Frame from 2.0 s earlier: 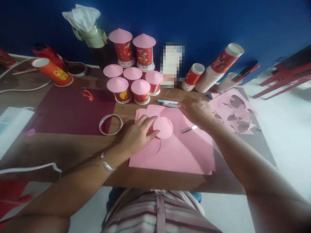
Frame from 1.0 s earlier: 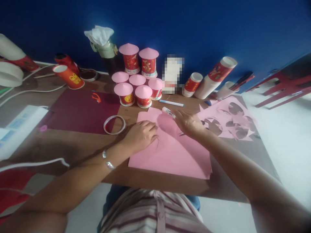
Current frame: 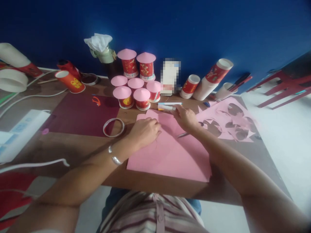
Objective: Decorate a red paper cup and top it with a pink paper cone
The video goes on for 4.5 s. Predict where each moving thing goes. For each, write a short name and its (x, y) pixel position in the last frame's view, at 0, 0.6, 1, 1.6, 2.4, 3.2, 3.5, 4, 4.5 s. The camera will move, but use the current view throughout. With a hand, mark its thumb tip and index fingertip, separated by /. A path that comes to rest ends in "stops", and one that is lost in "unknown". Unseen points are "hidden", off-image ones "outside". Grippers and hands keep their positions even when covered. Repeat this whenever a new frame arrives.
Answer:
pink paper circle / cone: (164, 129) (164, 129) (164, 129) (164, 129) (164, 129) (164, 129) (164, 129) (164, 129) (167, 138)
white glue stick: (169, 108) (172, 117) (178, 113) (172, 119) (173, 124) (172, 123) (171, 121) (193, 112) (192, 125)
white marker with orange cap: (164, 109) (170, 107) stops
left hand: (159, 130)/(157, 128) (168, 123)/(167, 117) (161, 119)/(162, 113) (168, 123)/(167, 122) (170, 127)/(168, 125) (169, 127)/(166, 126) (169, 124)/(166, 124) (168, 125)/(168, 119) (163, 143)/(162, 137)
right hand: (173, 111)/(172, 110) (176, 118)/(173, 117) (185, 110)/(182, 114) (179, 117)/(178, 127) (181, 114)/(181, 130) (180, 115)/(180, 130) (180, 115)/(181, 127) (196, 112)/(195, 110) (194, 124)/(192, 122)

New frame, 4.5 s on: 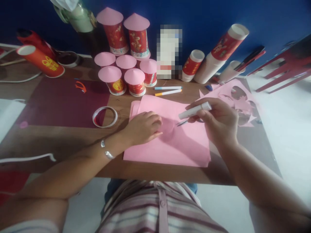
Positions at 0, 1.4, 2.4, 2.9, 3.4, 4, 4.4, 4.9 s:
white glue stick: (195, 111) (172, 118) (178, 115) (171, 116) (173, 114) (175, 116) (171, 117) (182, 115)
right hand: (197, 109)/(195, 108) (163, 119)/(164, 117) (170, 115)/(172, 114) (163, 118)/(165, 117) (166, 117)/(168, 116) (167, 116)/(168, 115) (164, 118)/(166, 117) (174, 114)/(175, 113)

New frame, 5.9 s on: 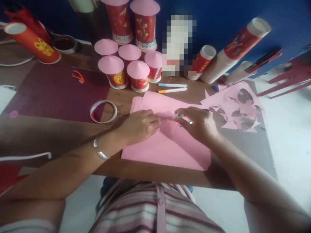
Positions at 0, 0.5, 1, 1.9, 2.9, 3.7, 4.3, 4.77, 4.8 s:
white glue stick: (183, 117) (176, 118) (192, 107) (176, 114) (171, 112) (179, 103) (173, 110) (171, 113) (171, 112)
left hand: (159, 126)/(158, 127) (159, 127)/(157, 126) (159, 128)/(157, 126) (176, 119)/(172, 115) (172, 117)/(162, 116) (153, 112)/(154, 112) (161, 112)/(159, 110) (162, 115)/(162, 112) (163, 115)/(163, 110)
right hand: (175, 116)/(176, 115) (168, 119)/(169, 117) (186, 107)/(186, 106) (187, 107)/(179, 113) (182, 114)/(177, 112) (186, 104)/(185, 105) (181, 112)/(178, 108) (180, 116)/(174, 110) (180, 115)/(175, 109)

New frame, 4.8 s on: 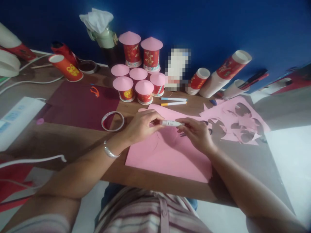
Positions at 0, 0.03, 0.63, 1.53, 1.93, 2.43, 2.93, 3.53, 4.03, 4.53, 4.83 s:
pink paper circle / cone: (166, 134) (166, 134) (166, 134) (168, 132) (168, 131) (166, 120) (166, 126) (167, 127) (166, 129) (164, 133) (166, 132)
white glue stick: (172, 123) (172, 123) (185, 112) stops
left hand: (164, 125)/(164, 122) (164, 125)/(164, 120) (161, 134)/(162, 120) (167, 126)/(165, 116) (165, 124)/(162, 123) (160, 114)/(155, 117) (165, 122)/(155, 123) (166, 124)/(156, 125) (167, 122)/(162, 125) (170, 124)/(165, 128) (168, 122)/(164, 127)
right hand: (179, 126)/(175, 121) (180, 125)/(176, 120) (184, 124)/(183, 117) (177, 132)/(171, 121) (176, 126)/(172, 117) (175, 121)/(177, 123) (171, 122)/(177, 129) (171, 124)/(178, 127) (171, 125)/(171, 117) (167, 129)/(168, 120) (171, 124)/(171, 118)

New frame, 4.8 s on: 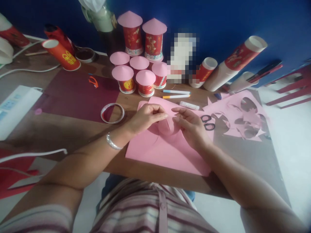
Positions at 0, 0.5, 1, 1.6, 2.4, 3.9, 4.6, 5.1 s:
pink paper circle / cone: (168, 124) (168, 122) (168, 123) (169, 124) (169, 120) (171, 113) (167, 123) (168, 122)
left hand: (170, 115)/(166, 120) (169, 114)/(162, 120) (169, 115)/(162, 121) (171, 117)/(164, 124) (171, 117)/(167, 120) (166, 111)/(166, 113) (167, 114)/(163, 117) (169, 107)/(164, 118)
right hand: (173, 117)/(173, 111) (167, 123)/(171, 109) (167, 126)/(170, 109) (169, 122)/(171, 110) (173, 123)/(173, 108) (178, 116)/(177, 107) (175, 120)/(173, 111) (177, 114)/(178, 120)

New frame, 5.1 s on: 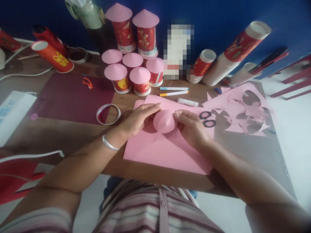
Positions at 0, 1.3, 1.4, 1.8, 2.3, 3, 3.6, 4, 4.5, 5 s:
pink paper circle / cone: (164, 121) (166, 120) (165, 119) (164, 119) (164, 117) (168, 110) (167, 114) (167, 113) (126, 98) (124, 100)
left hand: (164, 106)/(160, 117) (163, 109)/(155, 117) (162, 109)/(154, 117) (163, 108)/(154, 117) (162, 105)/(154, 116) (156, 100)/(159, 103) (163, 113)/(159, 114) (162, 111)/(161, 107) (121, 96)/(119, 89) (117, 98)/(117, 91)
right hand: (173, 113)/(175, 119) (173, 115)/(171, 124) (177, 111)/(172, 123) (176, 112)/(176, 125) (177, 112)/(174, 125) (179, 112)/(176, 118) (174, 115)/(172, 120) (173, 116)/(170, 117) (167, 122)/(164, 118) (163, 126)/(161, 122)

